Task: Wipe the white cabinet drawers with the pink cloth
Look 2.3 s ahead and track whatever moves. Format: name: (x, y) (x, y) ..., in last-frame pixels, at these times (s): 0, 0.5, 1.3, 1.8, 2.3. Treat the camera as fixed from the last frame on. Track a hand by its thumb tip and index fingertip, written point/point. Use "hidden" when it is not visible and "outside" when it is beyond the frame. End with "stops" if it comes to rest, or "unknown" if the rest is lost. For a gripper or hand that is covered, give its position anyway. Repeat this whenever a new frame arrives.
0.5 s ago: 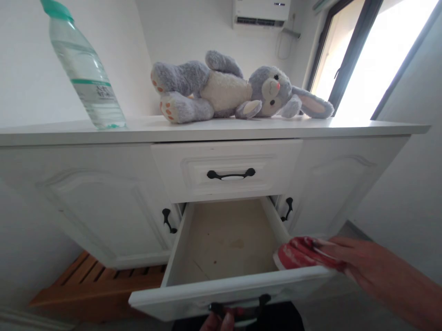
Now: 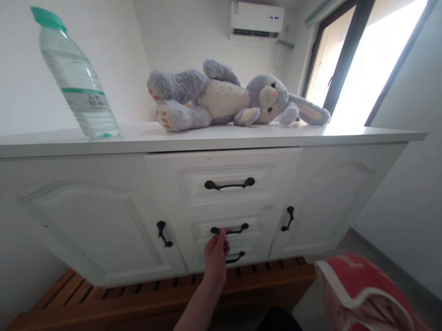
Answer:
pink cloth: (255, 252) (212, 236) (282, 210) (249, 237) (183, 227)
left hand: (225, 231)/(229, 234) (187, 260)/(185, 241) (280, 225)/(279, 208) (251, 256)/(251, 238) (181, 248)/(184, 231)

